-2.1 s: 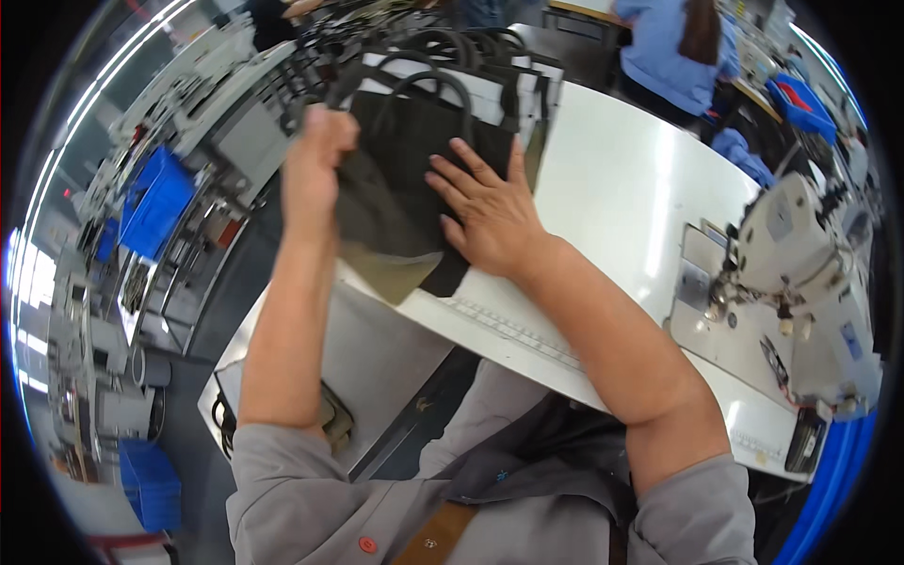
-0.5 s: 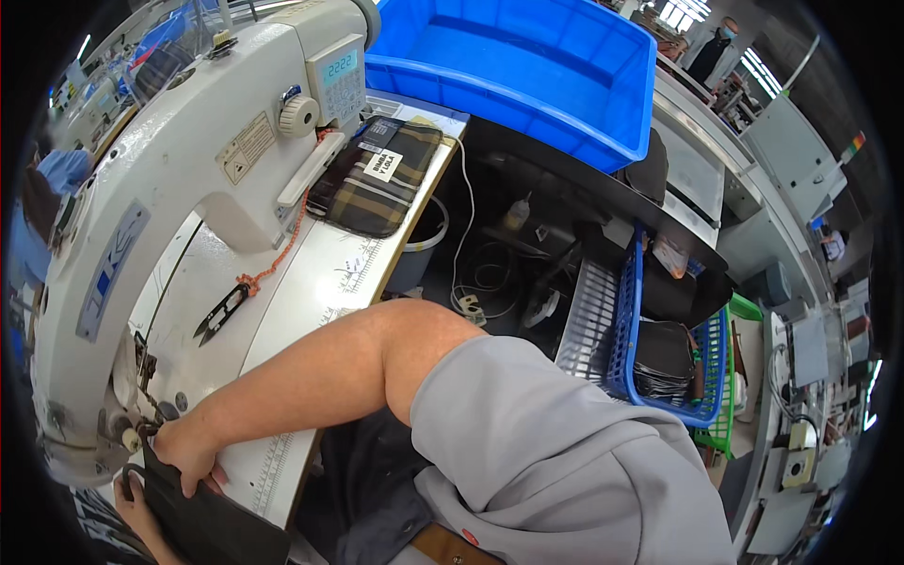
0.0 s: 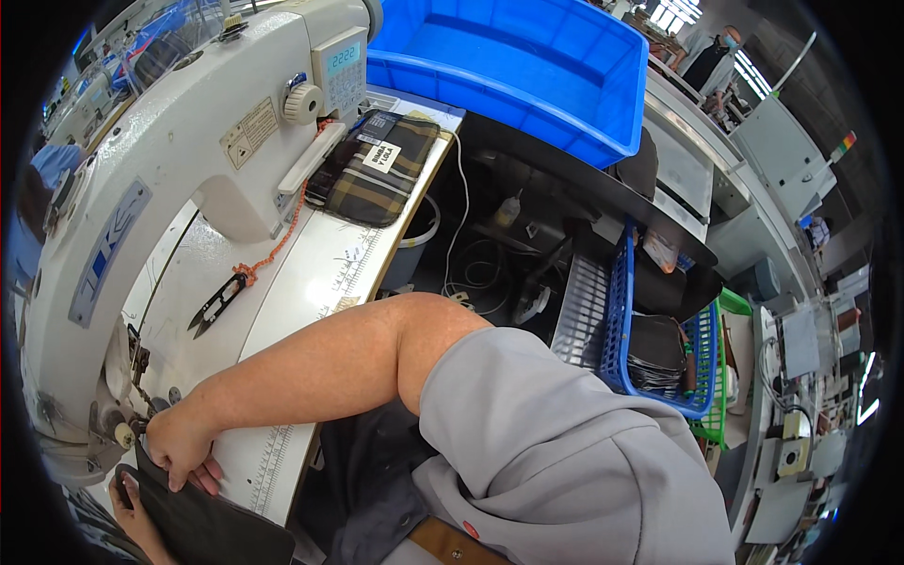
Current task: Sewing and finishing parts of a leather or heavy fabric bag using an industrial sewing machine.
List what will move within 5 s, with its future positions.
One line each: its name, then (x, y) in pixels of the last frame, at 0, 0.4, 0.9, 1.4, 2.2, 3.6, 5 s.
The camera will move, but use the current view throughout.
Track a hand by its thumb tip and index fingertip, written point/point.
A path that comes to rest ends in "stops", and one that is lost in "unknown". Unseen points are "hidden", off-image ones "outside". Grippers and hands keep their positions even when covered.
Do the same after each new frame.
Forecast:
dark olive fabric bag panel with handle and gold tag: (209, 520) (206, 522) (218, 525) (232, 513) (221, 547) (224, 544) (223, 535)
left hand: (124, 477)/(122, 472) (123, 479)/(117, 471) (130, 479)/(122, 471) (130, 474)/(120, 467) (223, 493)/(202, 481) (218, 488)/(209, 493) (204, 469)/(202, 482)
right hand: (181, 486)/(198, 478) (174, 479)/(189, 477) (179, 476)/(199, 471) (179, 422)/(188, 405) (218, 452)/(209, 457) (214, 462)/(213, 456) (208, 429)/(200, 446)

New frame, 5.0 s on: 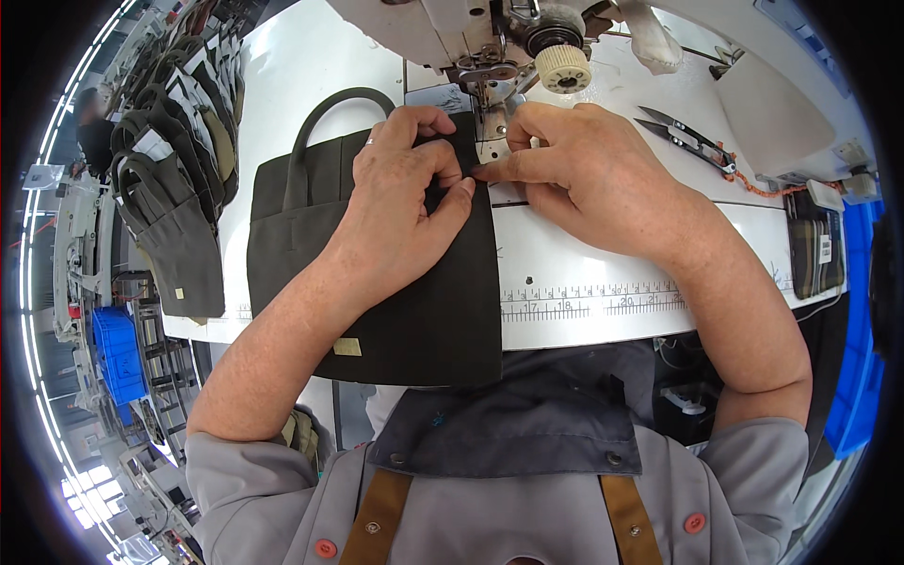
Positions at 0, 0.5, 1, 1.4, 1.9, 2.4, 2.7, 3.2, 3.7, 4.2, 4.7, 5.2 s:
dark olive fabric bag panel with handle and gold tag: (376, 251) (375, 248) (374, 249) (375, 249) (375, 250) (376, 237) (377, 223) (379, 193) (378, 189) (379, 178) (380, 179) (380, 187)
left hand: (457, 186)/(436, 192) (465, 185)/(441, 192) (465, 187)/(442, 194) (465, 184)/(446, 193) (467, 195)/(461, 180) (466, 227)/(470, 162) (471, 205)/(472, 142) (473, 167)/(472, 107) (475, 163)/(475, 104) (473, 159)/(468, 101) (471, 159)/(468, 98) (471, 174)/(472, 108)
right hand: (530, 175)/(495, 171) (543, 183)/(501, 173) (535, 183)/(520, 177) (537, 193)/(517, 182) (538, 196)/(508, 186) (535, 178)/(521, 163) (533, 159)/(530, 139) (524, 174)/(508, 132) (527, 149)/(517, 124) (552, 74)/(537, 93) (585, 31)/(552, 59) (580, 31)/(545, 65)

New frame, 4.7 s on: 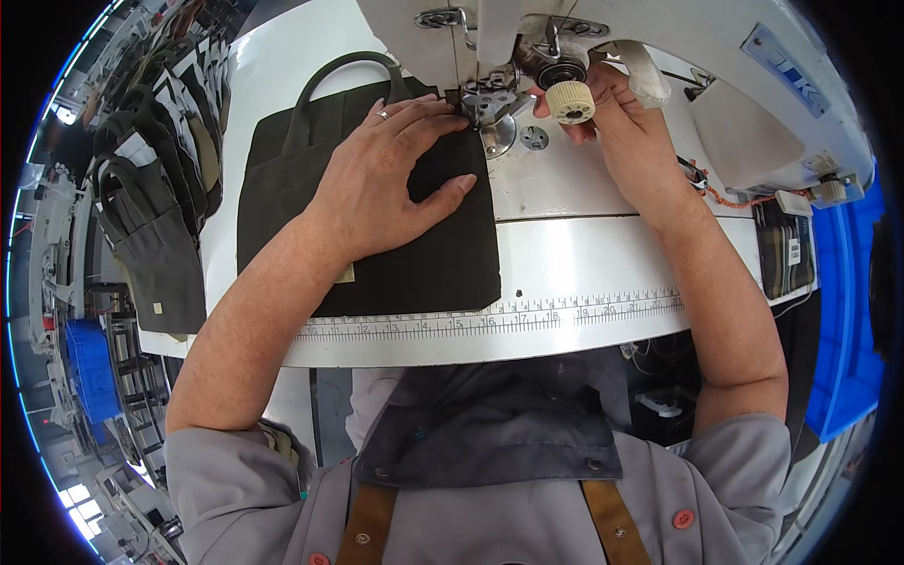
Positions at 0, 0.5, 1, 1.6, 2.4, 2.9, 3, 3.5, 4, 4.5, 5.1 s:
dark olive fabric bag panel with handle and gold tag: (367, 196) (367, 205) (367, 196) (377, 188) (384, 188) (377, 188) (376, 189) (375, 189) (372, 197) stops
left hand: (456, 178)/(456, 119) (456, 192)/(459, 128) (455, 176)/(452, 117) (452, 293)/(471, 198) (417, 243)/(419, 224) (437, 256)/(454, 197) (432, 266)/(480, 170) (424, 266)/(473, 177) (450, 283)/(482, 203) (448, 291)/(459, 291) (451, 288)/(450, 303)
right hand: (576, 60)/(541, 84) (572, 60)/(534, 90) (568, 70)/(531, 102) (516, 189)/(504, 172) (500, 201)/(487, 172) (491, 212)/(502, 190) (495, 208)/(511, 187) (519, 188)/(534, 186) (519, 188)/(504, 171) stops

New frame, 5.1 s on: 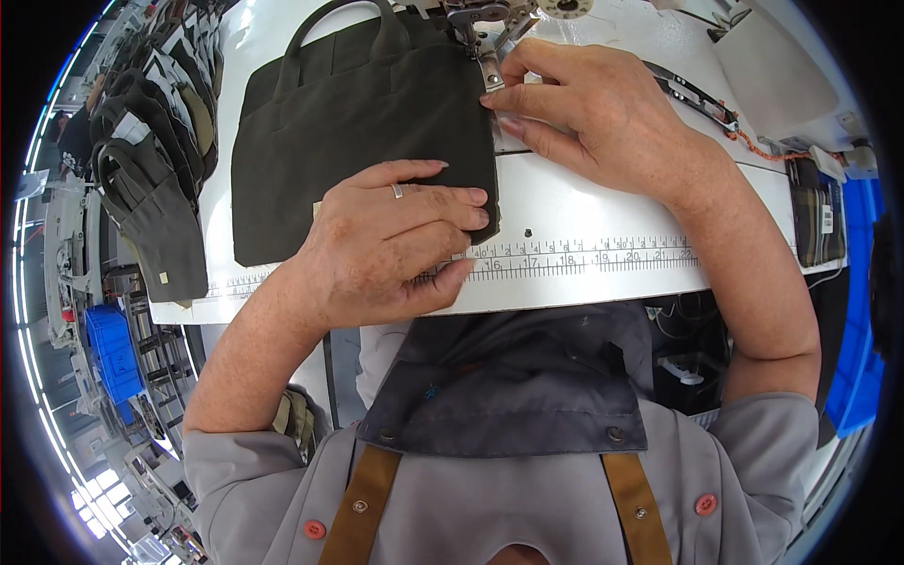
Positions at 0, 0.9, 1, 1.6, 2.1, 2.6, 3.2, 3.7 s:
dark olive fabric bag panel with handle and gold tag: (362, 138) (353, 113) (355, 104) (351, 95) (345, 101) (341, 93) (349, 96) (342, 50)
left hand: (454, 232)/(452, 248) (463, 165)/(471, 99) (465, 150)/(470, 86) (461, 195)/(457, 171) (449, 140)/(447, 132) (451, 155)/(455, 121) (424, 184)/(472, 164) (397, 86)/(466, 74)
right hand: (520, 123)/(512, 105) (522, 114)/(501, 80) (525, 117)/(505, 78) (525, 153)/(506, 119) (496, 155)/(492, 117) (486, 135)/(489, 121) (516, 171)/(511, 149) (507, 118)/(502, 82)

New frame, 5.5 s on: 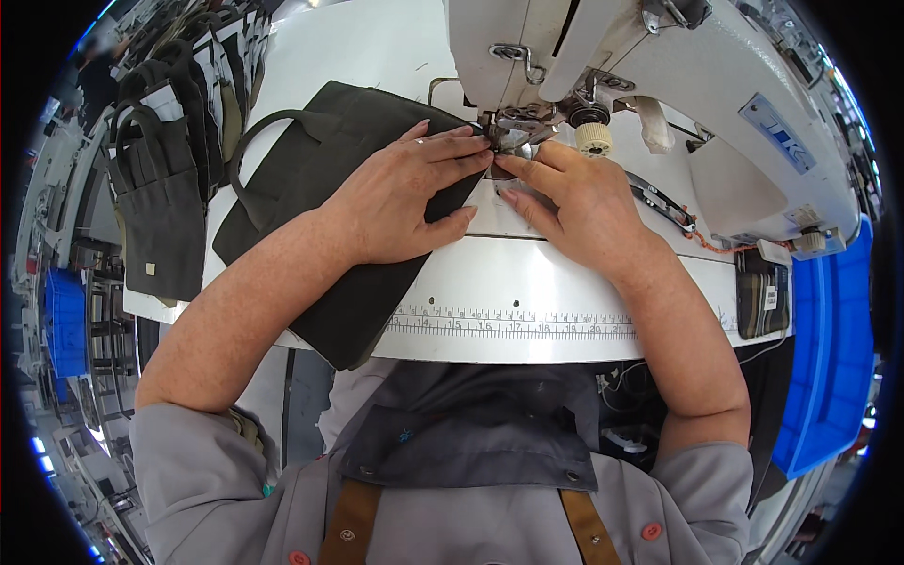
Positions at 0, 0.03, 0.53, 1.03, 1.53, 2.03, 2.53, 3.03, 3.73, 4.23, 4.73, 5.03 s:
dark olive fabric bag panel with handle and gold tag: (353, 212) (353, 213) (385, 263) (387, 250) (388, 273) (390, 279) (386, 277) (392, 273) (389, 209) (395, 141) (396, 109) (402, 117)
left hand: (454, 211)/(486, 155) (454, 211)/(486, 155) (502, 245)/(489, 174) (505, 223)/(497, 157) (442, 373)/(459, 338) (432, 378)/(471, 353) (435, 358)/(463, 337) (451, 383)/(472, 343) (479, 258)/(497, 198) (473, 156)/(475, 139) (456, 167)/(465, 145) (436, 202)/(474, 186)
right hand: (508, 197)/(508, 166) (508, 197)/(509, 166) (514, 192)/(510, 166) (518, 187)/(519, 166) (480, 383)/(483, 358) (463, 365)/(453, 387) (490, 381)/(498, 363) (501, 377)/(504, 372) (512, 323)/(524, 317) (505, 230)/(520, 224) (504, 193)/(504, 182) (510, 197)/(518, 193)

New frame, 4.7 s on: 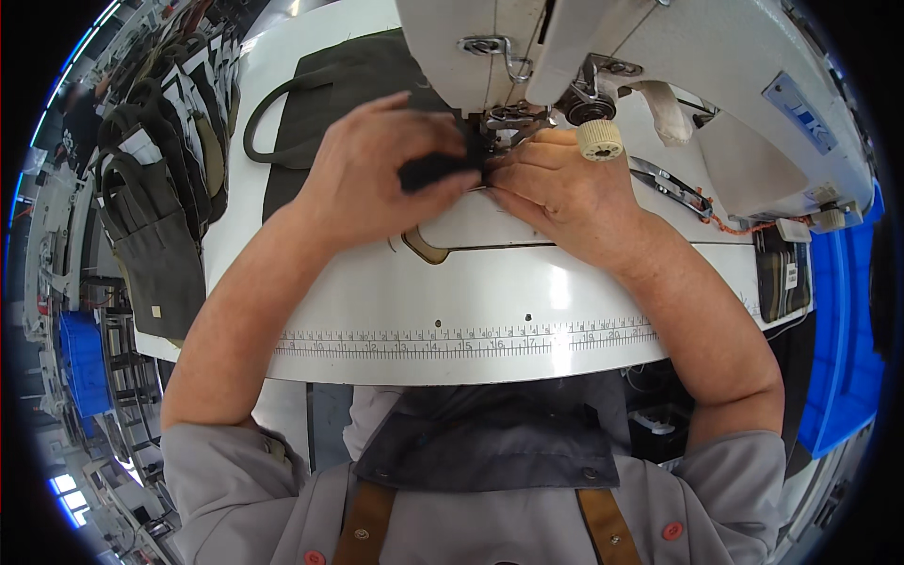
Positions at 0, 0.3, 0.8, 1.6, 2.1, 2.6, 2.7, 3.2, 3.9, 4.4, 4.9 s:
dark olive fabric bag panel with handle and gold tag: (379, 117) (385, 125) (378, 108) (347, 151) (346, 148) (347, 178) (346, 245) (363, 261) (377, 258) (383, 253) (377, 244)
left hand: (451, 172)/(457, 147) (433, 211)/(473, 190) (411, 170)/(475, 162) (421, 191)/(479, 155) (429, 178)/(475, 139) (476, 218)/(464, 133) (506, 262)/(471, 163) (465, 240)/(480, 169) (459, 224)/(475, 196) (461, 310)/(458, 274) (474, 367)/(466, 309)
right hand: (506, 192)/(504, 181) (512, 199)/(520, 193) (514, 197)/(507, 166) (516, 194)/(508, 167) (514, 191)/(507, 166) (516, 188)/(509, 163) (514, 190)/(508, 165) (516, 188)/(505, 166) (524, 245)/(519, 226) (518, 259)/(514, 228) (516, 264)/(505, 236)

